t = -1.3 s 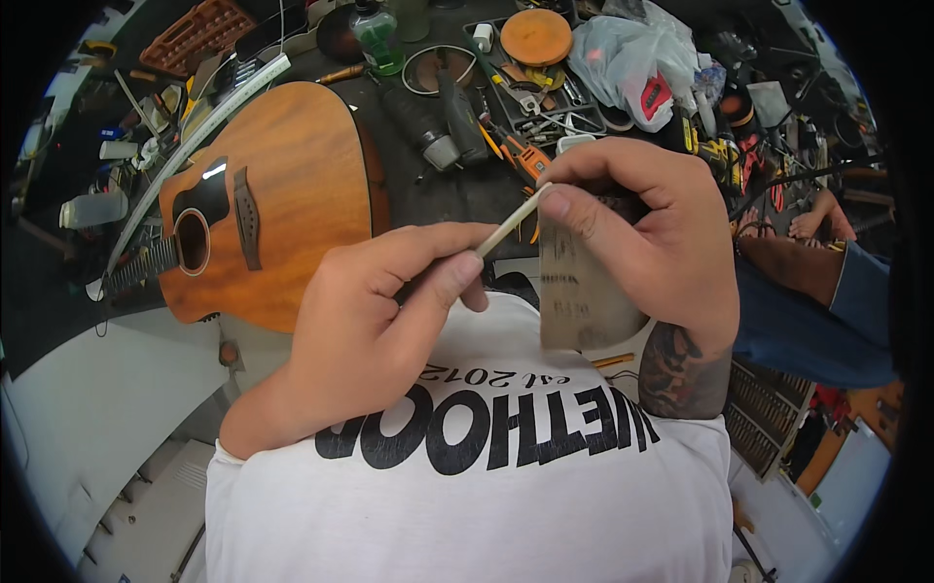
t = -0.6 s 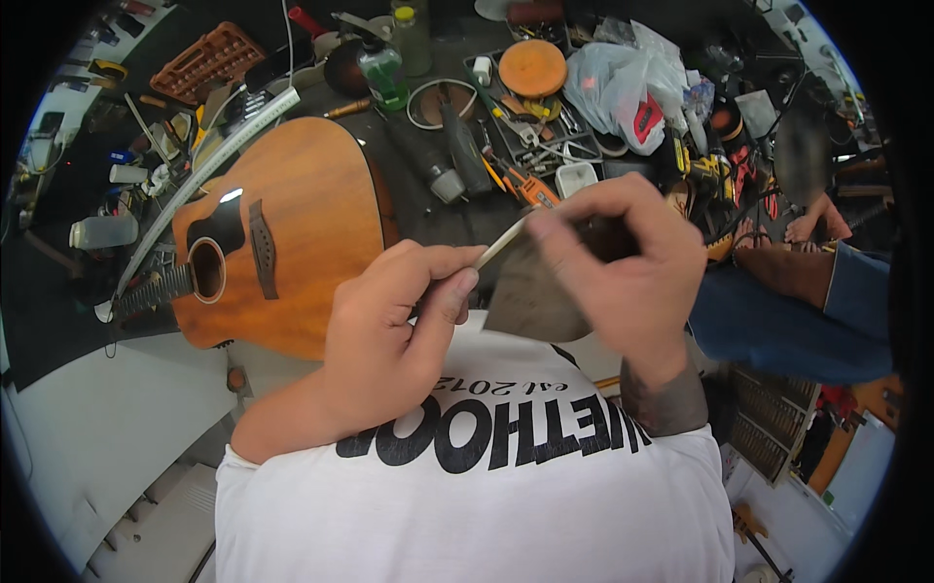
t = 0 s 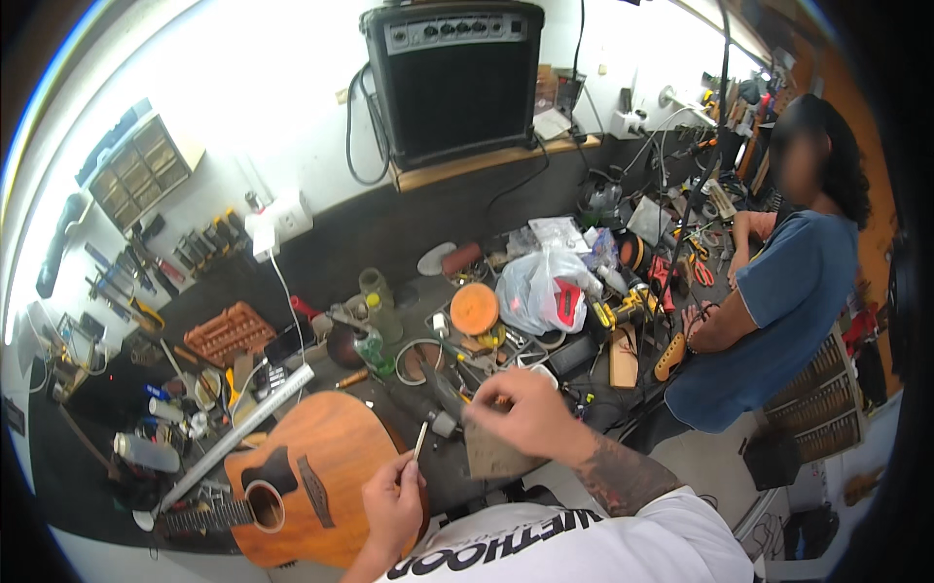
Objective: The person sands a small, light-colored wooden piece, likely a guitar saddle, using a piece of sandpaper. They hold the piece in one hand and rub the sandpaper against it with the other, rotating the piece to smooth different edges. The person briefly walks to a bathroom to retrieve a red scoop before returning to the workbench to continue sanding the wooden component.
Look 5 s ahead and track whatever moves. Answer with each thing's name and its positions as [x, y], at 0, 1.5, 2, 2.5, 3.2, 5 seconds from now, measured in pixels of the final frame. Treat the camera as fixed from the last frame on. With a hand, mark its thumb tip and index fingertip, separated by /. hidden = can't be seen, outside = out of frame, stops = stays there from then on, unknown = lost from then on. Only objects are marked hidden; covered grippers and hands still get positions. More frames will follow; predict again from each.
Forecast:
thin cream guitar saddle: [420, 440] [390, 478] [414, 455] [488, 481] [721, 533] [784, 548]
gray-brown sandpaper sheet: [496, 449] [448, 471] [444, 511] [503, 540] [749, 557] [795, 542]
left hand: [413, 466]/[417, 458] [382, 495]/[391, 500] [405, 482]/[415, 475] [470, 508]/[478, 498] [713, 546]/[716, 539] [765, 557]/[778, 552]
right hand: [475, 412]/[482, 401] [445, 448]/[441, 443] [423, 475]/[430, 471] [494, 504]/[508, 502] [758, 537]/[760, 537] [814, 522]/[809, 528]

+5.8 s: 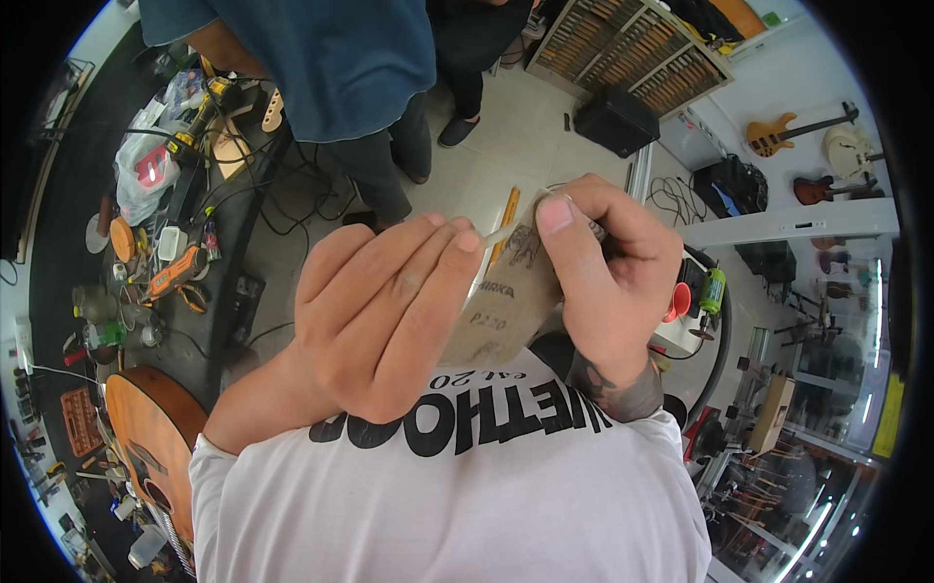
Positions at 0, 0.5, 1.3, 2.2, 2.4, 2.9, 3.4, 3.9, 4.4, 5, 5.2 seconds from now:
thin cream guitar saddle: [499, 236] [512, 232] [513, 231] [560, 213] [547, 238] [547, 236] [461, 211] [188, 393] [173, 513] [158, 493] [152, 495]
gray-brown sandpaper sheet: [511, 291] [531, 273] [530, 273] [585, 288] [537, 297] [544, 296] [321, 294] [210, 295] [160, 296] [124, 296] [124, 296]
left hand: [427, 254]/[461, 230] [450, 267]/[485, 243] [480, 253]/[505, 239] [512, 241]/[540, 237] [517, 252]/[541, 243] [512, 256]/[535, 250] [426, 236]/[452, 226] [186, 420]/[207, 398] [183, 527]/[181, 513] [170, 507]/[172, 500] [160, 507]/[155, 498]
right hand: [537, 212]/[544, 215] [563, 204]/[579, 206] [561, 198]/[583, 212] [630, 204]/[636, 225] [583, 216]/[599, 236] [592, 203]/[598, 224] [501, 208]/[481, 159] [201, 349]/[154, 344] [109, 340]/[108, 329] [159, 491]/[159, 489] [152, 495]/[154, 490]

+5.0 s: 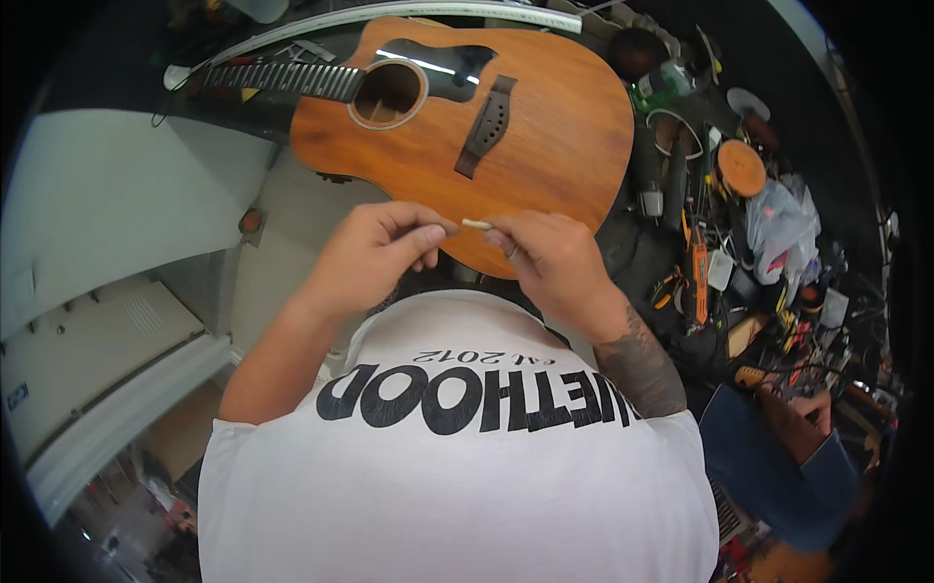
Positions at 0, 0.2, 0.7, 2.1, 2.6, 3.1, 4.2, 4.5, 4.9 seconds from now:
thin cream guitar saddle: [479, 224] [476, 206] [307, 150] [365, 125] [488, 124] stops
left hand: [441, 237]/[451, 232] [447, 221]/[459, 196] [297, 151]/[302, 136] [354, 122]/[370, 98] [344, 79]/[360, 49] [325, 89]/[339, 64] [268, 101]/[273, 75] [253, 100]/[258, 76] [244, 100]/[249, 77]
right hand: [493, 247]/[491, 236] [486, 225]/[487, 219] [325, 190]/[341, 171] [378, 168]/[383, 155] [482, 161]/[488, 151] [485, 157]/[490, 145] [499, 157]/[504, 124] [514, 143]/[519, 106] [506, 158]/[514, 121]

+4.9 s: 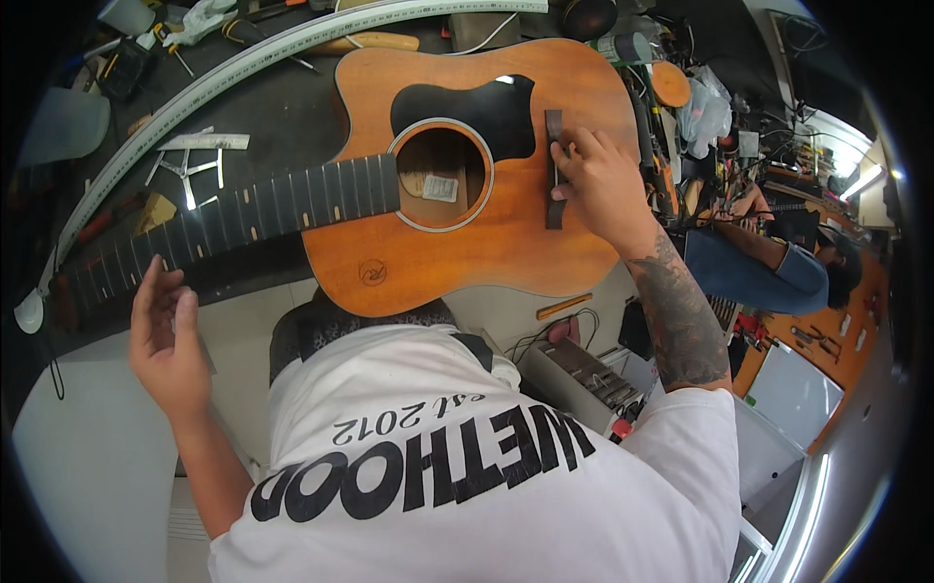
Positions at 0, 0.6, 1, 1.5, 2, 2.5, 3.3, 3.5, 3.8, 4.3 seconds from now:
left hand: [185, 296]/[160, 259] [509, 181]/[515, 134] [522, 178]/[525, 135] [502, 174]/[504, 129] [516, 150]/[506, 109] [520, 163]/[528, 94] [388, 486]/[387, 490] [383, 476]/[382, 477] [376, 484]/[380, 482] [280, 556]/[280, 556]
right hand: [564, 192]/[557, 151] [608, 209]/[644, 175] [562, 302]/[582, 286] [498, 340]/[509, 321] [544, 335]/[560, 325] [479, 411]/[493, 403] [407, 291]/[400, 266] [258, 380]/[244, 364] [209, 404]/[199, 384] [189, 421]/[183, 399]

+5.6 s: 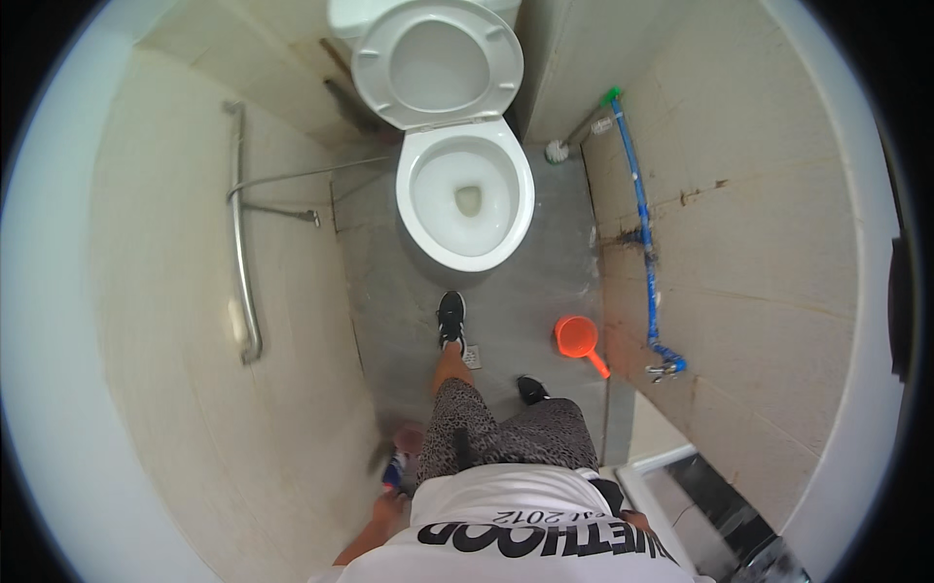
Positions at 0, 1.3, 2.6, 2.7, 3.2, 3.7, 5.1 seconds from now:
left hand: [405, 497]/[397, 492] [670, 473]/[653, 463] [776, 317]/[770, 300] [789, 287]/[783, 271] [858, 190]/[858, 176] [851, 176]/[848, 158] [850, 183]/[849, 160]
right hand: [618, 513]/[618, 514] [695, 564]/[716, 559] [830, 408]/[824, 412] [847, 381]/[841, 385] [867, 251]/[869, 238] [862, 193]/[860, 181] [848, 174]/[848, 155]

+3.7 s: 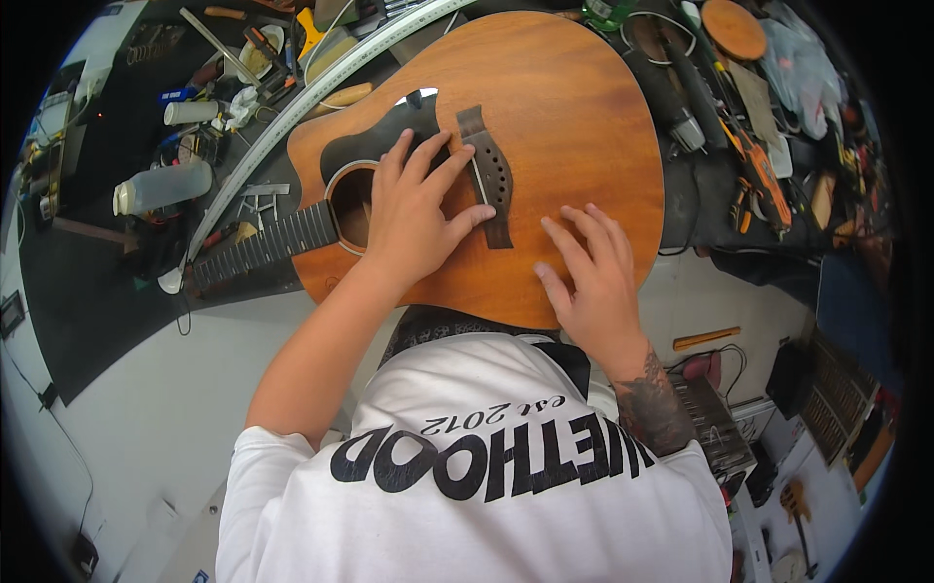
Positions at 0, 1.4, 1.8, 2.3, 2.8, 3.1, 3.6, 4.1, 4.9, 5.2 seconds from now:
left hand: [483, 212]/[471, 151] [325, 284]/[277, 242] [338, 294]/[304, 248] [488, 196]/[466, 129] [468, 187]/[460, 108] [464, 187]/[470, 106] [489, 207]/[453, 147] [522, 242]/[474, 193] [479, 184]/[492, 121] [493, 188]/[508, 132]
right hand: [547, 270]/[551, 223] [459, 211]/[480, 136] [496, 334]/[519, 282] [619, 364]/[653, 338] [703, 354]/[728, 332] [699, 356]/[724, 335] [711, 336]/[738, 315] [713, 331]/[736, 307] [708, 321]/[731, 293] [700, 312]/[724, 281]

